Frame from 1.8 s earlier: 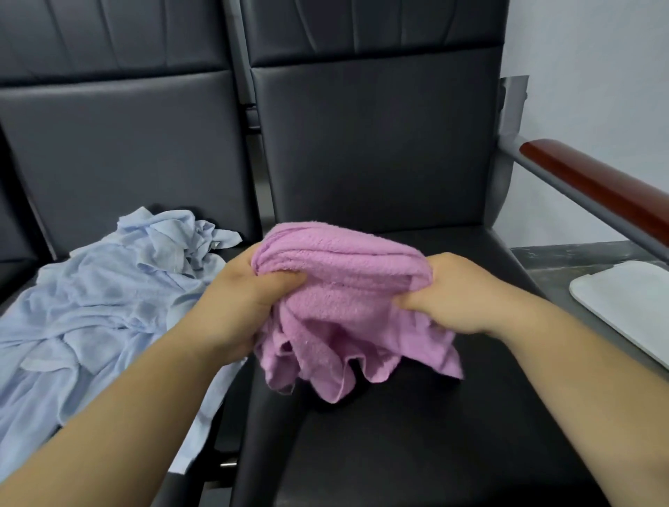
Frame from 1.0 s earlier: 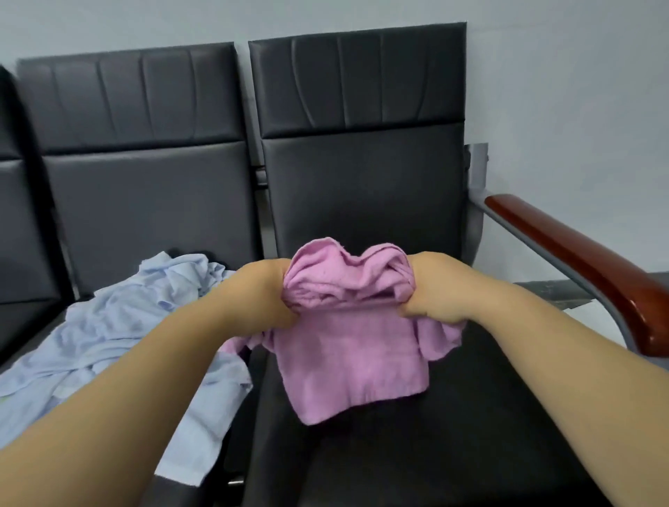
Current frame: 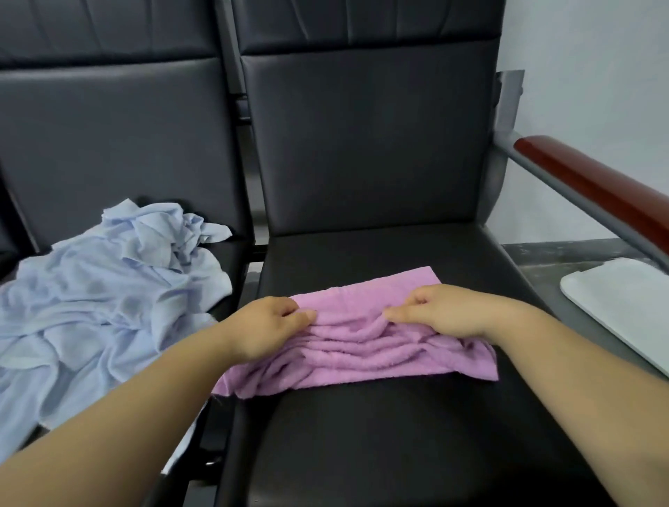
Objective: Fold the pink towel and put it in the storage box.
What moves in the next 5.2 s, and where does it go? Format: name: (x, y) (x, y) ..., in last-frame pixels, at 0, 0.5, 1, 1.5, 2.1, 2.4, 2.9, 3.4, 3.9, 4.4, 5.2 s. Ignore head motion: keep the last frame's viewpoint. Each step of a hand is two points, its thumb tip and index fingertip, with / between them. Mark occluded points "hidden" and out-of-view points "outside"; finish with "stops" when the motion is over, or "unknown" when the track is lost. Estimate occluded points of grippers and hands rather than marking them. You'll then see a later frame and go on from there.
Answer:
pink towel: (355, 340) (360, 376) (357, 378) (358, 374) (360, 374) (360, 375) (359, 374) (358, 362) (352, 357) (346, 288) (396, 349)
left hand: (318, 314)/(282, 330) (295, 330)/(275, 351) (290, 314)/(269, 335) (268, 318)/(254, 337) (278, 320)/(267, 334) (277, 321)/(263, 333) (272, 325)/(264, 327) (247, 313)/(249, 316) (213, 300)/(234, 311) (208, 250)/(229, 244) (241, 330)/(270, 313)
right hand: (382, 316)/(415, 327) (428, 344)/(425, 332) (413, 294)/(439, 314) (415, 324)/(430, 318) (427, 302)/(427, 302) (439, 298)/(432, 304) (428, 304)/(435, 307) (451, 284)/(447, 292) (465, 296)/(456, 311) (457, 226)/(450, 212) (499, 319)/(503, 313)

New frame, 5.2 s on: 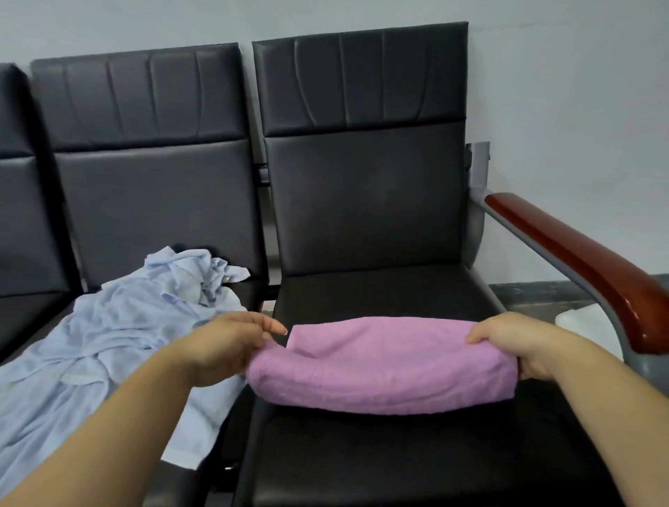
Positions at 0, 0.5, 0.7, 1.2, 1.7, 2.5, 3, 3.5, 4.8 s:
pink towel: (384, 366) (392, 369) (390, 369) (391, 370) (388, 368) (384, 356) (383, 356) (362, 370) (360, 395)
left hand: (261, 348)/(284, 337) (280, 339)/(288, 337) (295, 348)/(292, 350) (300, 337)/(301, 311) (289, 341)/(289, 338) (298, 305)/(292, 320) (329, 349)/(326, 331) (330, 359)/(316, 339) (305, 369)/(315, 373)
right hand: (469, 343)/(473, 338) (470, 328)/(469, 336) (457, 338)/(468, 345) (457, 338)/(461, 343) (473, 325)/(474, 338) (465, 311)/(469, 318) (435, 350)/(443, 338) (389, 401)/(380, 404) (386, 355)/(391, 354)

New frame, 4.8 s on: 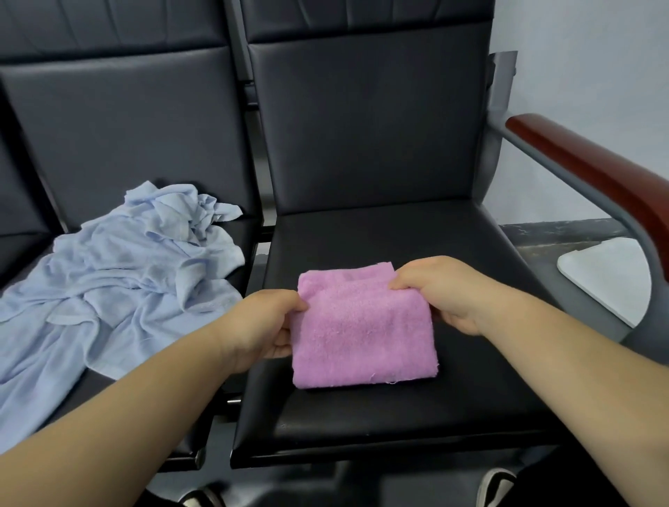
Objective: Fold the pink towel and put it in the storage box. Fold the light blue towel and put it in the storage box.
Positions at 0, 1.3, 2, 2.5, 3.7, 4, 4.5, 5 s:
pink towel: (363, 329) (352, 294) outside outside hidden hidden hidden hidden
light blue towel: (162, 293) (162, 293) (162, 293) (162, 293) (162, 293) (162, 293) (145, 292) (148, 262)
left hand: (304, 305)/(316, 309) (314, 270)/(312, 275) outside outside (221, 256)/(209, 228) (109, 271)/(102, 241) (122, 283)/(115, 244) (161, 279)/(154, 245)
right hand: (392, 289)/(396, 288) (379, 270)/(375, 274) outside outside (267, 221)/(270, 208) (163, 246)/(165, 237) (166, 253)/(177, 256) (167, 187)/(164, 198)

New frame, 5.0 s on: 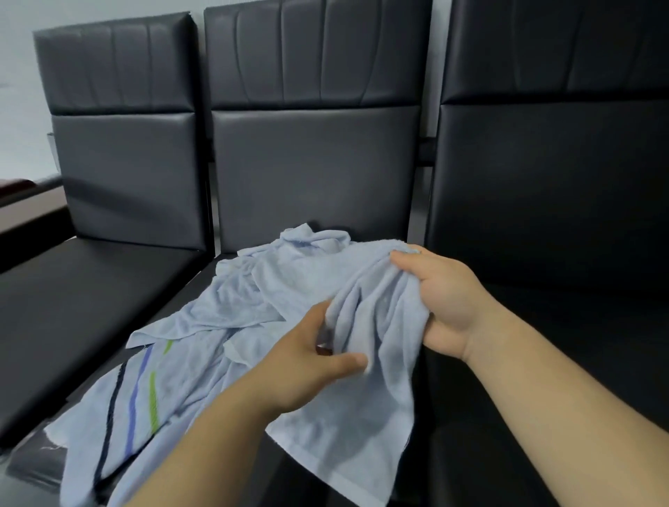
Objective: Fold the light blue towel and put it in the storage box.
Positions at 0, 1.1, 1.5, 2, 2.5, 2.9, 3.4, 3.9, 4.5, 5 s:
light blue towel: (366, 340) (606, 418) (585, 442) (605, 435) (623, 437) (625, 441) (610, 438) (590, 429) (600, 429) (603, 423)
left hand: (364, 357)/(359, 315) (581, 379)/(559, 359) (533, 383)/(545, 367) (537, 396)/(539, 401) (594, 406)/(561, 395) (600, 382)/(572, 370) (601, 392)/(569, 371) (579, 395)/(543, 369) (545, 419)/(530, 406) (565, 416)/(553, 390)
right hand: (389, 256)/(371, 262) (658, 337)/(643, 351) (613, 473)/(618, 453) (654, 371)/(646, 375) outside (641, 382)/(657, 402) (653, 401)/(637, 408) (643, 404)/(637, 406) (645, 386)/(656, 411) (651, 385)/outside

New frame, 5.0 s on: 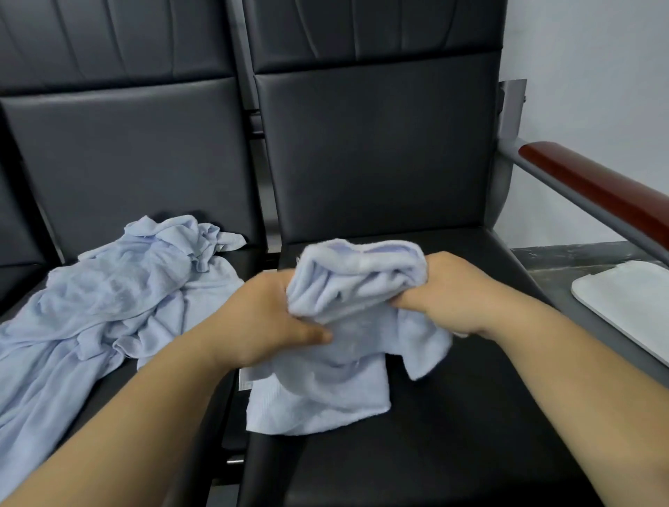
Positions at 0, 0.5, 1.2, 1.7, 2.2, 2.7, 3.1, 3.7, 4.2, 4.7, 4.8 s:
light blue towel: (350, 329) (339, 321) (343, 312) (354, 327) (355, 296) (346, 211) (359, 339) (367, 400) (359, 412) stops
left hand: (326, 332)/(318, 313) (325, 305)/(320, 290) (287, 308)/(282, 309) (300, 336)/(286, 329) (298, 276)/(281, 268) (260, 195)/(258, 195) (308, 378)/(296, 354) (272, 408)/(286, 391) (266, 390)/(249, 381) (288, 339)/(263, 347) (288, 322)/(264, 346)
right hand: (392, 291)/(407, 310) (390, 304)/(407, 317) (386, 296)/(378, 284) (417, 312)/(445, 314) (413, 280)/(397, 253) (431, 182)/(426, 182) (416, 372)/(427, 362) (432, 378)/(433, 376) (413, 375)/(434, 370) (412, 310)/(418, 317) (411, 308)/(412, 314)

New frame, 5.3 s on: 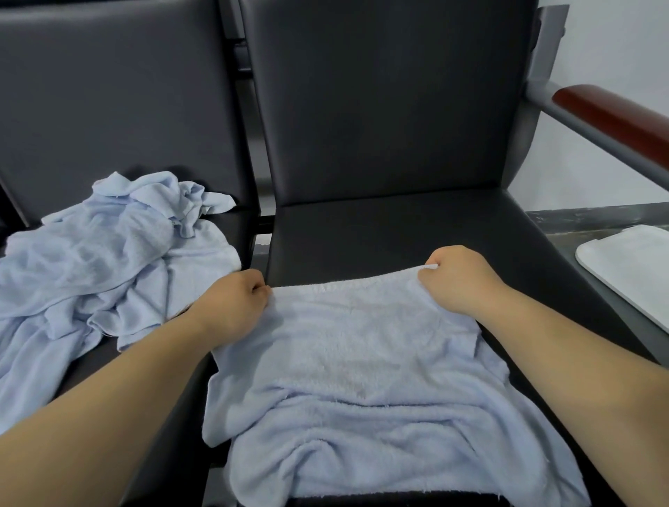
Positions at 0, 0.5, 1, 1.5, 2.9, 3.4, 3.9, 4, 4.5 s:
light blue towel: (361, 387) (366, 388) (370, 374) (372, 371) (404, 341) (403, 322) (416, 323) (415, 324) (392, 344)
left hand: (260, 285)/(255, 303) (273, 296)/(263, 300) (263, 273)/(251, 272) (234, 279)/(231, 291) (258, 267)/(259, 276) (286, 243)/(282, 255) (335, 276)/(326, 261) (371, 296)/(370, 285) (348, 340)/(347, 314)
right hand: (436, 272)/(434, 277) (423, 280)/(426, 276) (451, 250)/(453, 262) (484, 265)/(480, 278) (523, 304)/(508, 302) (519, 269)/(518, 279) (507, 289)/(531, 266) (493, 295)/(498, 277) (434, 389)/(418, 383)

